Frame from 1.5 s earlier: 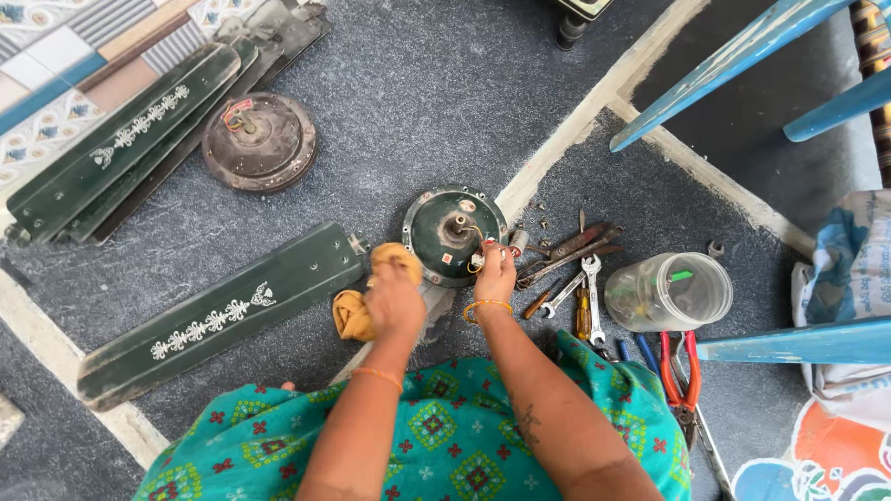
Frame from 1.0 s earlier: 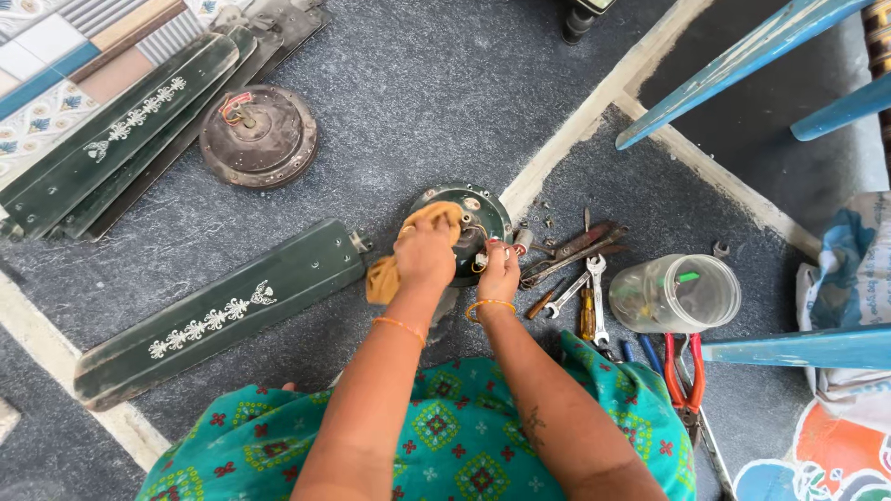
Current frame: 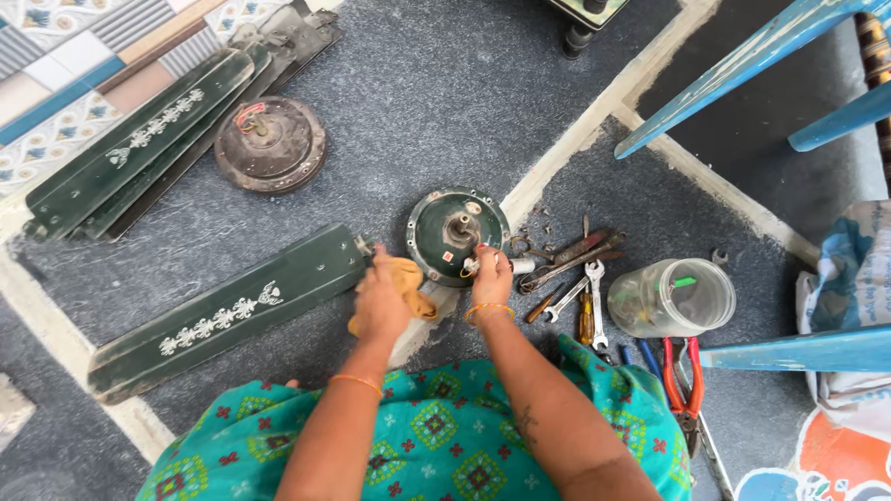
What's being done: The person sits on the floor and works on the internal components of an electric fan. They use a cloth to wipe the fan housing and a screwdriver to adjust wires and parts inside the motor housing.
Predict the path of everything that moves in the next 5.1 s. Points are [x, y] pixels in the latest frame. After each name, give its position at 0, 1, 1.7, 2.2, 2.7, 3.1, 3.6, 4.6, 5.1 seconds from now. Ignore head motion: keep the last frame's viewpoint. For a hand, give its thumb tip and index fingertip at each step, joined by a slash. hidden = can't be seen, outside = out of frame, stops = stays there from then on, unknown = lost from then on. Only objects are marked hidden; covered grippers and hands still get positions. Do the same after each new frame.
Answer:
orange cloth: [404, 289] [417, 289] [391, 307] stops
green fan motor housing: [457, 237] [453, 241] [453, 241] [453, 241] [453, 241] [461, 238] [469, 241] stops
small brown screwdriver: [543, 305] [543, 305] [543, 305] [543, 305] [536, 275] [531, 249] [511, 255] [499, 249] [495, 248]
left hand: [402, 291]/[380, 249] [427, 305]/[415, 274] [467, 305]/[467, 256] [463, 302]/[464, 256] [461, 298]/[461, 255] [474, 252]/[452, 229] [467, 221]/[459, 226] [475, 245]/[476, 236] [473, 244]/[472, 228]
right hand: [485, 249]/[476, 251] [517, 272]/[506, 256] [559, 268]/[558, 261] [543, 303]/[559, 307] [540, 315]/[554, 323] [537, 270]/[532, 248] [514, 264]/[511, 259] [504, 254]/[505, 250] [502, 254]/[501, 247]

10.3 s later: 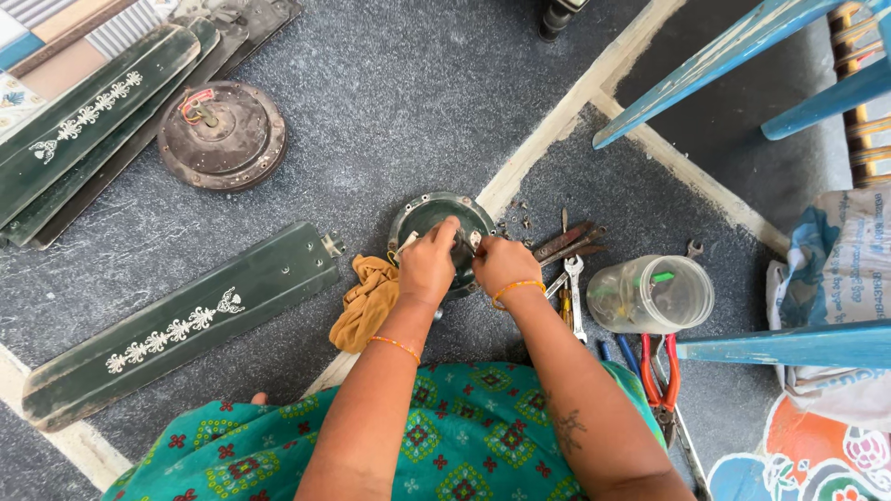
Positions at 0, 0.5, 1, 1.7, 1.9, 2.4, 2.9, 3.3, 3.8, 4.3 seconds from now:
small brown screwdriver: [472, 248] [480, 240] [479, 242] [478, 246] [476, 243] [474, 242] [477, 242] [483, 232] [490, 232] [496, 228]
right hand: [476, 258]/[479, 253] [487, 247]/[485, 244] [485, 247]/[484, 246] [481, 251]/[480, 251] [482, 249]/[482, 249] [481, 247]/[481, 247] [481, 244]/[483, 243] [486, 238]/[488, 236] [488, 237]/[492, 236] [491, 233]/[496, 233]

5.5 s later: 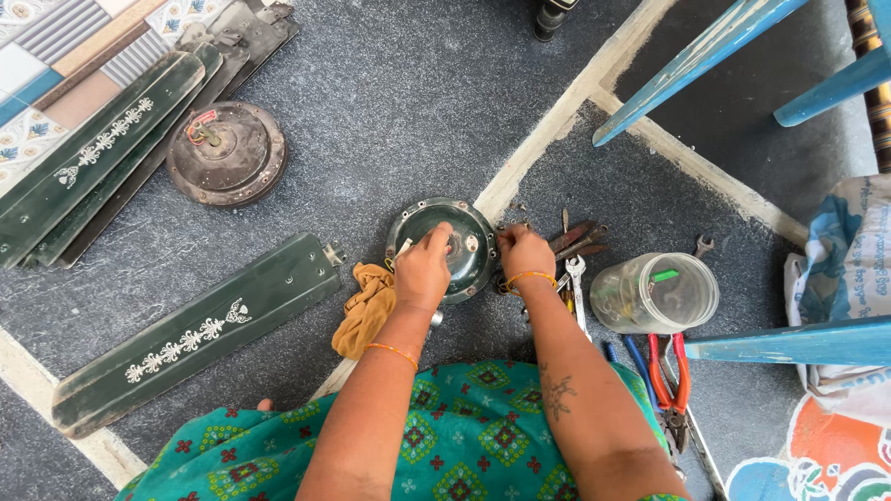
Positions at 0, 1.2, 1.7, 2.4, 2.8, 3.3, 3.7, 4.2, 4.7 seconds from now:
small brown screwdriver: [498, 235] [469, 234] [471, 237] [470, 236] [485, 226] [473, 228] [463, 226] [459, 230] [456, 234]
left hand: [445, 246]/[449, 228] [444, 249]/[450, 229] [446, 250]/[451, 230] [449, 251]/[451, 230] [471, 272]/[442, 242] [476, 277]/[458, 253] [478, 278]/[463, 254] [481, 278]/[463, 253] [487, 277]/[465, 251]
right hand: [501, 237]/[506, 234] [472, 236]/[469, 235] [474, 240]/[472, 239] [473, 236]/[471, 234] [491, 231]/[488, 225] [475, 230]/[472, 223] [470, 231]/[463, 225] [464, 228]/[459, 224] [459, 227]/[459, 229]

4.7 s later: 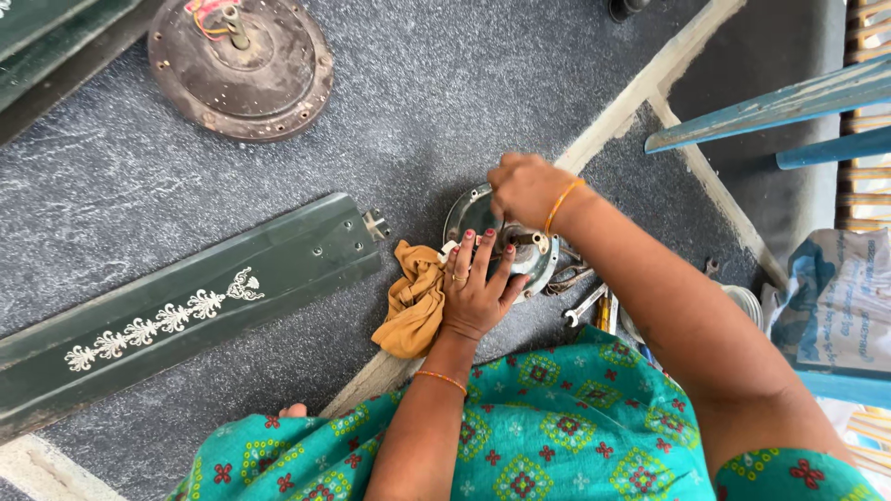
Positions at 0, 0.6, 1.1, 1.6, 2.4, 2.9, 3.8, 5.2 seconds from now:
orange cloth: [412, 302] [412, 302] [412, 302] [412, 302] [412, 302] [412, 302] [412, 302] [413, 273]
small brown screwdriver: [501, 223] [508, 226] [517, 220] [524, 220] [529, 220] [537, 221] [514, 222] hidden
left hand: [526, 275]/[513, 244] [528, 277]/[515, 244] [528, 276]/[515, 245] [529, 276]/[516, 245] [530, 273]/[516, 243] [528, 273]/[516, 244] [526, 274]/[515, 241] [409, 296]/[395, 263]
right hand: [508, 217]/[506, 219] [514, 218]/[510, 221] [528, 221]/[524, 215] [534, 223]/[528, 215] [536, 223]/[534, 215] [541, 223]/[540, 215] [524, 215]/[519, 210] [504, 320]/[500, 286]

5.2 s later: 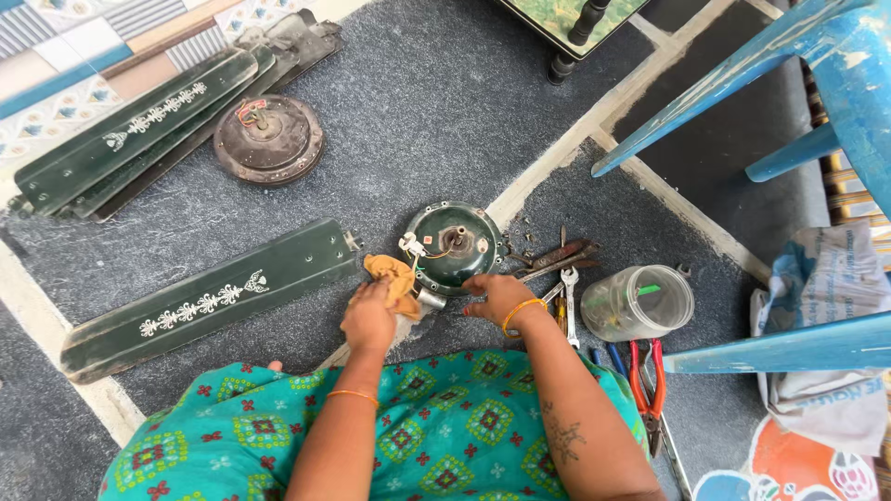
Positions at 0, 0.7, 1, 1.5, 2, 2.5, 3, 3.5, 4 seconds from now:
orange cloth: [393, 281] [480, 225] [477, 228] [451, 227] [488, 212] [450, 201] [368, 246] [442, 312] [386, 323]
green fan motor housing: [454, 246] [466, 261] [467, 262] [463, 257] [464, 259] [467, 253] [466, 248] [457, 258] [457, 258]
left hand: [395, 303]/[382, 276] [478, 236]/[483, 232] [472, 244]/[479, 245] [439, 242]/[453, 237] [465, 219]/[486, 210] [432, 212]/[451, 206] [357, 273]/[368, 250] [352, 289]/[335, 236] [309, 315]/[298, 225]
right hand: [467, 314]/[467, 287] [463, 313]/[460, 285] [461, 316]/[462, 295] [460, 312]/[463, 293] [458, 310]/[460, 295] [463, 302]/[464, 292] [456, 297]/[465, 278] [455, 303]/[445, 281] [402, 367]/[385, 320]

